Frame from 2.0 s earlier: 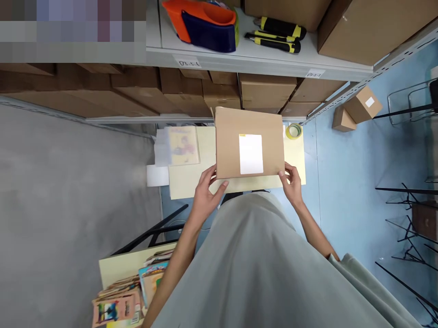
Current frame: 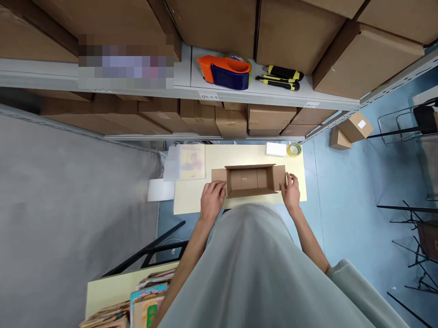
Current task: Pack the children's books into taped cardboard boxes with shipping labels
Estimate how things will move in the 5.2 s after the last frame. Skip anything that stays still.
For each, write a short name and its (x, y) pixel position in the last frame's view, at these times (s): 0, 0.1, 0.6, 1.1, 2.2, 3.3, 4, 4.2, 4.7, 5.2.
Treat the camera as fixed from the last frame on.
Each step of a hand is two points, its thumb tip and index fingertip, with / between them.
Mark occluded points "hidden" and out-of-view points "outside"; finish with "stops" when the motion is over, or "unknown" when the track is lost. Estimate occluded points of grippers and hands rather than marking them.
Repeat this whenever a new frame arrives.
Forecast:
cardboard box with white label: (250, 179) (252, 179) (250, 181) (235, 185) (228, 188) stops
children's book wrapped in white foam: (190, 161) (190, 161) (190, 161) (190, 161) (187, 165) (246, 177) (255, 175) (253, 178) (254, 184) (254, 183)
left hand: (225, 189)/(226, 181) (230, 190)/(229, 181) (239, 197)/(228, 176) (229, 199)/(217, 177) (171, 170)/(171, 172) (242, 179)/(237, 175) (240, 183)/(233, 175) (234, 186)/(239, 184) (247, 192)/(247, 186) (247, 191)/(246, 183)
right hand: (282, 183)/(283, 174) (280, 184)/(278, 179) (271, 193)/(271, 178) (268, 188)/(274, 173) (182, 166)/(189, 166) (256, 182)/(262, 171) (267, 182)/(262, 180) (270, 188)/(264, 186) (269, 185)/(267, 179) (264, 187)/(265, 180)

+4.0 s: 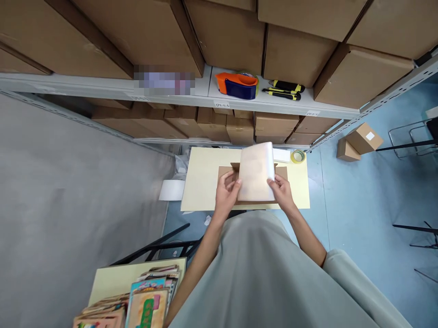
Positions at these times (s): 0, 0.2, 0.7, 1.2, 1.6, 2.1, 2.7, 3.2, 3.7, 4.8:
cardboard box with white label: (234, 177) (234, 177) (234, 177) (234, 177) (248, 185) (249, 183) (249, 183) (250, 179) (254, 181) (252, 176)
children's book wrapped in white foam: (256, 173) (253, 176) (254, 181) (254, 180) (253, 174) (250, 179) (250, 180) (254, 179) (254, 179) hidden
left hand: (241, 179)/(235, 173) (235, 181)/(241, 181) (246, 187)/(248, 183) (246, 187)/(247, 181) (227, 182)/(224, 173) (226, 183)/(224, 173) (226, 185)/(224, 174) (227, 185)/(222, 171) (246, 201)/(241, 181) (235, 183)/(237, 174)
right hand: (266, 179)/(262, 178) (268, 185)/(263, 184) (267, 182)/(267, 178) (263, 184)/(265, 179) (270, 180)/(266, 175) (258, 179)/(256, 176) (257, 176)/(255, 173) (282, 178)/(290, 169) (276, 188)/(270, 182) (273, 183)/(272, 173)

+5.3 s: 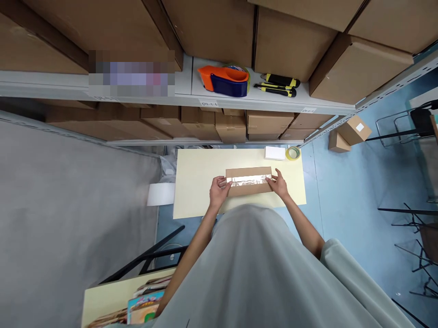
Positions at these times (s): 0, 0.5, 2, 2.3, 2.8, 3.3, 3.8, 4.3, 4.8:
orange and blue tape dispenser: (224, 80) (224, 80) (220, 176) (235, 181) (240, 183) (240, 184) (239, 185) (233, 186) (240, 180)
left hand: (231, 181)/(226, 179) (225, 181)/(220, 179) (225, 182)/(221, 179) (225, 181)/(221, 178) (218, 182)/(222, 182) (225, 184)/(229, 185) (228, 186)/(229, 185) (220, 184)/(221, 186) (204, 183)/(207, 184)
right hand: (266, 178)/(271, 171) (261, 177)/(260, 175) (224, 182)/(237, 178) (239, 190)/(249, 186) (244, 191)/(251, 186) (244, 193)/(251, 187) (241, 193)/(250, 188) (235, 195)/(246, 190) (240, 189)/(254, 184)

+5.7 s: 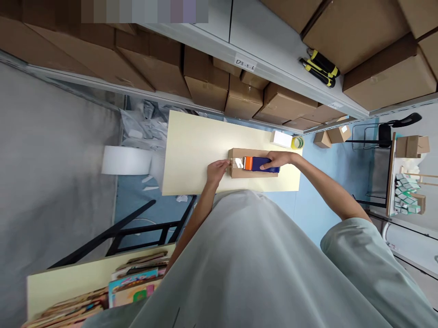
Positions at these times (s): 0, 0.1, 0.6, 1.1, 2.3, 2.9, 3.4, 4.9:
orange and blue tape dispenser: (261, 164) (262, 164) (265, 164) (266, 165) (305, 165) (299, 163) (295, 164) (273, 35)
left hand: (231, 161)/(229, 161) (231, 162)/(225, 161) (243, 170)/(230, 155) (247, 178)/(240, 147) (244, 177)/(237, 147) (242, 177)/(236, 147) (243, 177)/(237, 147) (234, 174)/(240, 147)
right hand: (260, 173)/(270, 169) (260, 173)/(270, 169) (261, 174)/(269, 168) (260, 173)/(266, 168) (300, 172)/(303, 171) (296, 170)/(299, 169) (291, 169)/(295, 169) (272, 50)/(279, 47)

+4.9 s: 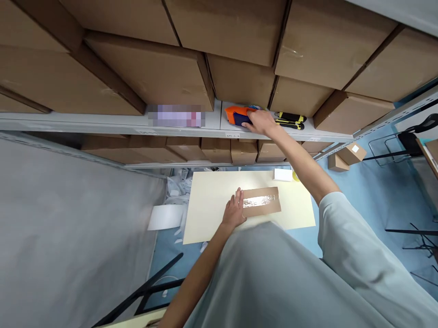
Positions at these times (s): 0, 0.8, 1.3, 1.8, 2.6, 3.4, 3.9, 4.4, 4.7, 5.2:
left hand: (242, 215)/(242, 190) (245, 215)/(242, 189) (259, 214)/(246, 189) (256, 213)/(244, 198) (247, 209)/(243, 201) (243, 202)/(240, 197) (244, 204)/(243, 195) (242, 204)/(240, 197) (244, 210)/(240, 202) (257, 197)/(239, 189)
right hand: (243, 123)/(250, 118) (257, 201)/(254, 185) (276, 206)/(278, 193) (274, 199)/(279, 189) (281, 201)/(280, 196) (279, 202)/(277, 196) (279, 202)/(275, 199) (283, 204)/(279, 201) (279, 210)/(279, 206) (266, 196)/(281, 188)

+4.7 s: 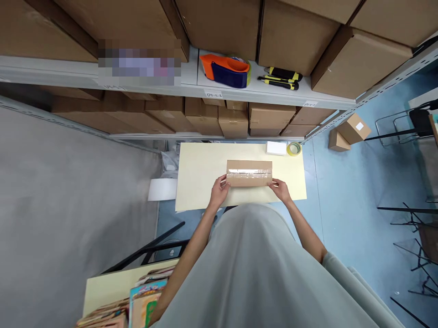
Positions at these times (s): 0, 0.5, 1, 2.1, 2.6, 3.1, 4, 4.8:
cardboard box with white label: (249, 173) (249, 171) (249, 173) (247, 174) (246, 175) (249, 169) (259, 173) (255, 171)
left hand: (230, 181)/(227, 174) (245, 168)/(226, 161) (231, 169)/(229, 163) (225, 184)/(225, 178) (227, 164)/(226, 160) (229, 177)/(226, 173) (240, 170)/(238, 171) (244, 172)/(239, 168)
right hand: (267, 182)/(268, 178) (254, 167)/(272, 161) (266, 169)/(268, 161) (266, 182)/(266, 180) (266, 163)/(265, 165) (270, 176)/(271, 179) (285, 178)/(285, 177) unknown

